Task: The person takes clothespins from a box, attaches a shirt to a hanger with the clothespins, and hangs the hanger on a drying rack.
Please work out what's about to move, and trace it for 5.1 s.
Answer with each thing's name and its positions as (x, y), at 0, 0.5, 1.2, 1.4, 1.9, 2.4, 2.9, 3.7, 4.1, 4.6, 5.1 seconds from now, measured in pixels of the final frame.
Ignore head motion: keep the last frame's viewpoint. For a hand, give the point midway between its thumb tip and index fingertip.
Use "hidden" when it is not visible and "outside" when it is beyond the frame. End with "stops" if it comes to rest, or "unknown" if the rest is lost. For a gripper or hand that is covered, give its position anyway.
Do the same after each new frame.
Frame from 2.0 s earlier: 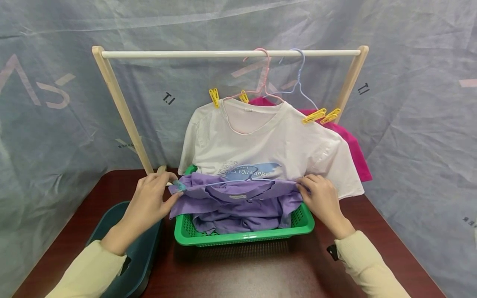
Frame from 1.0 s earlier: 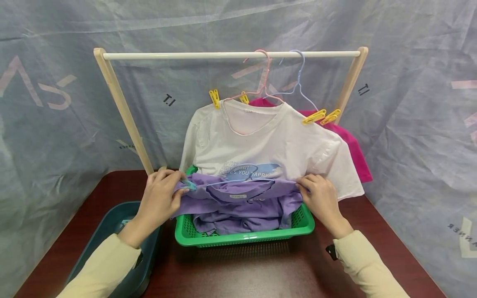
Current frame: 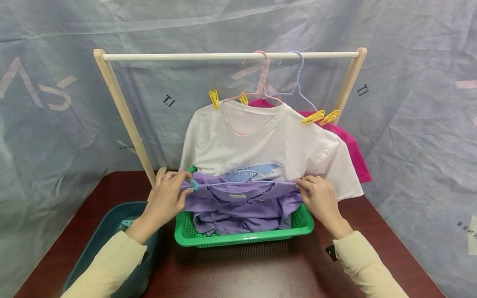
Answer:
teal clothespin: (127, 223) (127, 223) (127, 223) (127, 223) (127, 223) hidden hidden hidden (130, 207) (137, 205) (152, 198)
left hand: (192, 185) (181, 187) (148, 203) (143, 209) (139, 222) (139, 220) (140, 220) (137, 221) (134, 218) (136, 206) (151, 197)

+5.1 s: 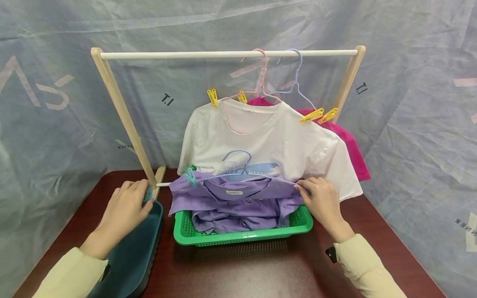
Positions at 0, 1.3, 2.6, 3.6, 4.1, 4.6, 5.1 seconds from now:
purple T-shirt: (236, 204) (238, 203) (224, 199) stops
teal clothespin: (148, 195) (211, 195) (278, 185) hidden hidden (286, 174) (286, 175)
left hand: (150, 196) (213, 195) (280, 186) (287, 174) (286, 178) (285, 175) (275, 180)

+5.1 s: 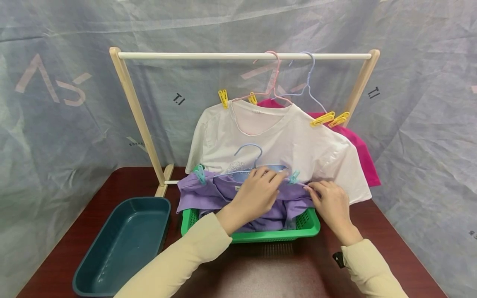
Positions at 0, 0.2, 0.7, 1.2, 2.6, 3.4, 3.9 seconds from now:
purple T-shirt: (227, 199) (265, 209) (245, 203) (245, 202) (245, 199) (241, 186) (236, 172)
light blue wire hanger: (253, 167) (253, 168) (254, 169) (254, 169) (252, 157) (245, 123) (240, 93)
teal clothespin: (200, 174) (201, 174) (200, 171) (201, 174) (197, 167) (185, 135) (178, 106)
teal clothespin: (294, 177) (294, 177) (295, 176) (294, 177) (295, 170) (292, 141) (288, 111)
left hand: (283, 182) (272, 188) (231, 187) (189, 181) (181, 179) (167, 147) (160, 123)
right hand: (309, 188) (309, 188) (309, 187) (309, 188) (311, 182) (311, 155) (309, 133)

